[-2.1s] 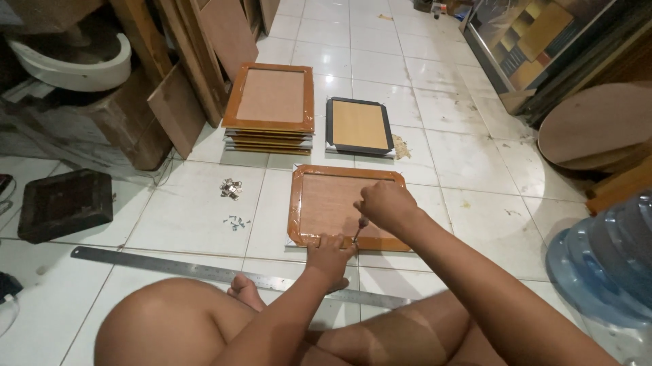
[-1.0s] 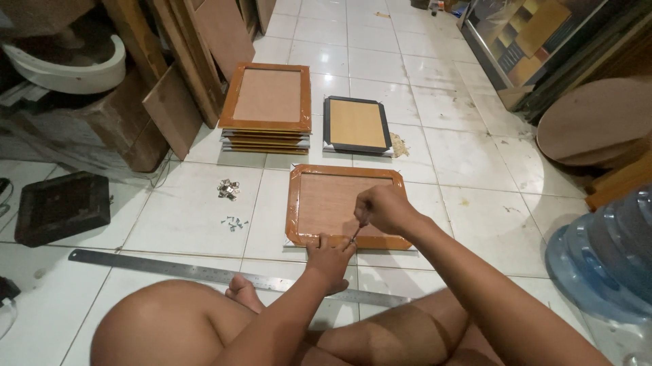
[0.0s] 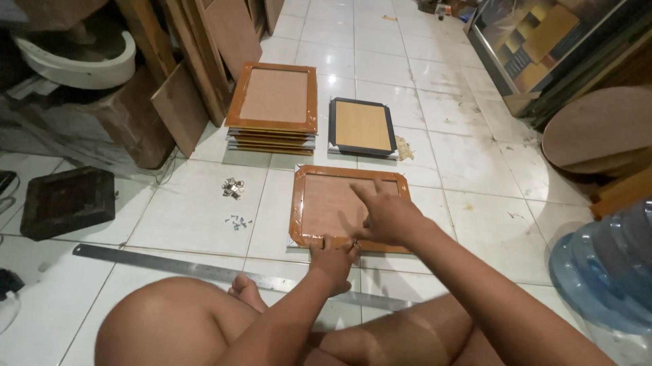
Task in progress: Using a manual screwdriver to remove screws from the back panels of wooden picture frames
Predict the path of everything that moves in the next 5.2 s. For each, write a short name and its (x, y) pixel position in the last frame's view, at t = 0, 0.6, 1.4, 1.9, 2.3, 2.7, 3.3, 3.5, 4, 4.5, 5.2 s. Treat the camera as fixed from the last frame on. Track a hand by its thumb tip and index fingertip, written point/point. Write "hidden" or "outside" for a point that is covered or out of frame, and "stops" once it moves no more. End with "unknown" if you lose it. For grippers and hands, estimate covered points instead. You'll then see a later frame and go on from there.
right hand: (346, 232)/(355, 186) (379, 221)/(363, 223) (375, 217)/(363, 223) (372, 213)/(376, 212) (368, 235)/(360, 184) (373, 222)/(374, 214) (346, 207)/(373, 170) (370, 224)/(376, 218) (351, 206)/(368, 171) (374, 219)/(369, 223) (368, 218)/(371, 217)

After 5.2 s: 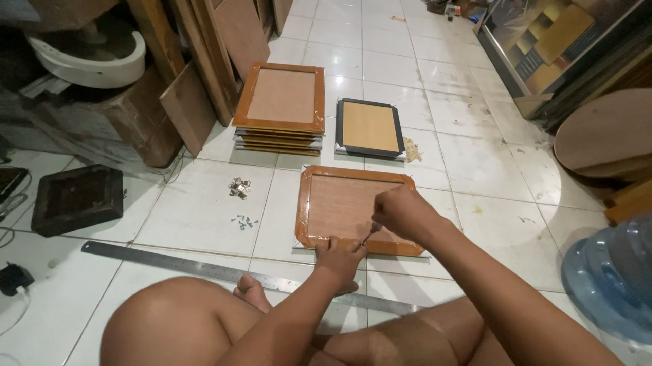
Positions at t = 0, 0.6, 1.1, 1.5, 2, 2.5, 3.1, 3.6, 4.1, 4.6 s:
right hand: (377, 219)/(380, 218) (373, 224)/(386, 205) (385, 229)/(376, 222) (380, 218)/(405, 220) (362, 236)/(362, 168) (372, 224)/(373, 211) (374, 223)/(393, 215) (369, 235)/(364, 181) (377, 222)/(368, 220) (390, 225)/(386, 212)

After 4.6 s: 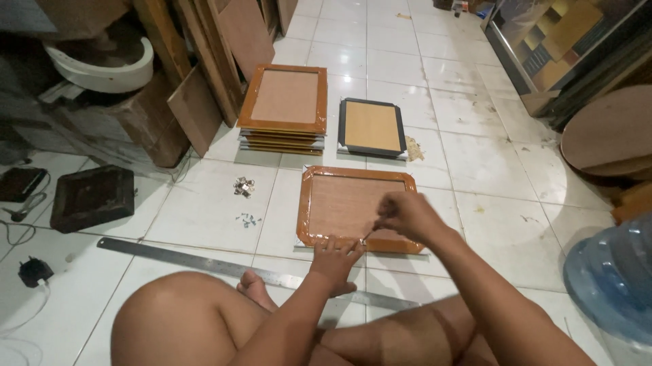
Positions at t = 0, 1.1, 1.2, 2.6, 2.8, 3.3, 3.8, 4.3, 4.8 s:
red-collared screwdriver: (377, 225) (426, 201) (425, 201) (427, 206) (428, 208) (420, 200) stops
left hand: (355, 287)/(362, 247) (360, 240)/(362, 234) (361, 239)/(361, 233) (357, 228)/(355, 220) (330, 193)/(327, 185) (223, 208)/(224, 192) (243, 210)/(248, 203) (254, 228)/(257, 211) (250, 216)/(250, 214)
right hand: (385, 225)/(381, 212) (439, 208)/(447, 211) (438, 209)/(448, 210) (438, 212)/(448, 214) (437, 210)/(438, 214) (435, 205)/(430, 211) (423, 233)/(422, 218) (431, 204)/(428, 204) (422, 232)/(422, 213)

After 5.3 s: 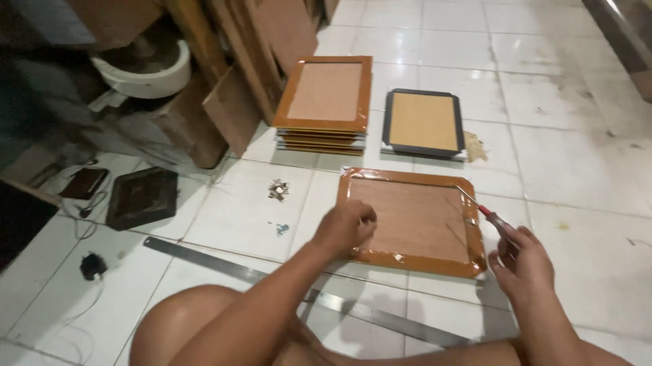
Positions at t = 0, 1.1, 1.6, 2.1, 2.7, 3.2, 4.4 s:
red-collared screwdriver: (490, 216) (494, 209) (475, 213) (472, 210) (489, 204) (507, 252) (480, 256)
brown wooden picture frame: (410, 221) (410, 221) (410, 221) (410, 221) (410, 221) (402, 217) (400, 233)
small metal frame hanger: (398, 258) hidden (233, 181) (261, 185) hidden hidden hidden
left hand: (370, 226)/(370, 225) (375, 219)/(377, 218) (238, 184)/(240, 183) (257, 186)/(262, 185) (270, 169)/(272, 169) (351, 222)/(343, 245) (357, 255)/(347, 261)
right hand: (513, 230)/(519, 223) (511, 219)/(511, 220) (497, 223)/(503, 223) (492, 220)/(502, 216) (517, 225)/(503, 217) (521, 233)/(518, 240) (464, 267)/(471, 276)

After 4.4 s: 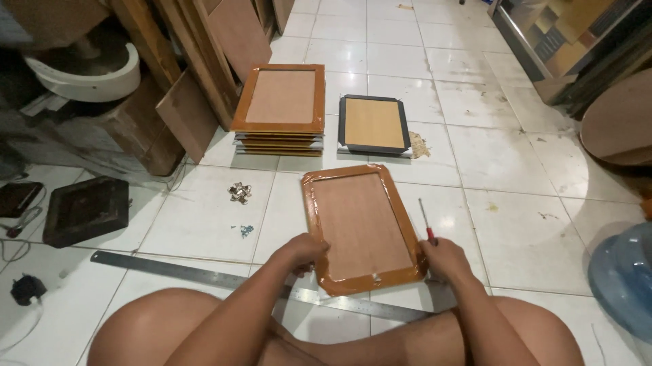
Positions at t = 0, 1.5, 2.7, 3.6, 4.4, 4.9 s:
red-collared screwdriver: (431, 236) (389, 242) (384, 243) (379, 252) stops
brown wooden picture frame: (362, 227) (360, 210) stops
left hand: (324, 247)/(315, 255) (348, 284)/(365, 270) (348, 290)/(366, 271) (357, 303)/(367, 272) stops
right hand: (419, 246)/(425, 255) (388, 241)/(398, 227) (383, 244)/(392, 230) (396, 252)/(395, 254) (383, 249)/(397, 248) (370, 249)/(384, 200)

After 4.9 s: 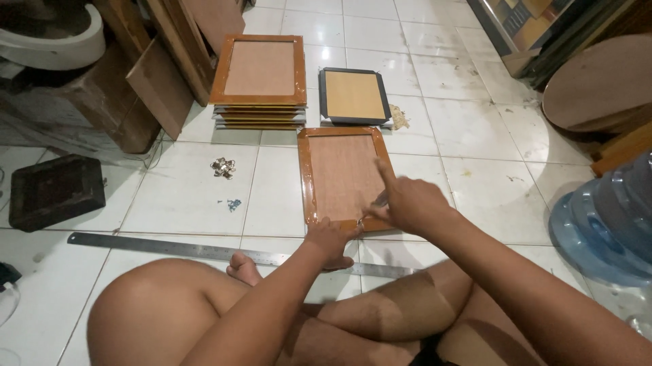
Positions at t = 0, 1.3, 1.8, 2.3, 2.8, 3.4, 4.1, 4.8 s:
right hand: (366, 207)/(378, 161) (387, 212)/(380, 215) (368, 197)/(396, 194) (386, 207)/(371, 211) (374, 196)/(392, 194) (363, 200)/(389, 176) (372, 215)/(363, 163) (386, 201)/(368, 197)

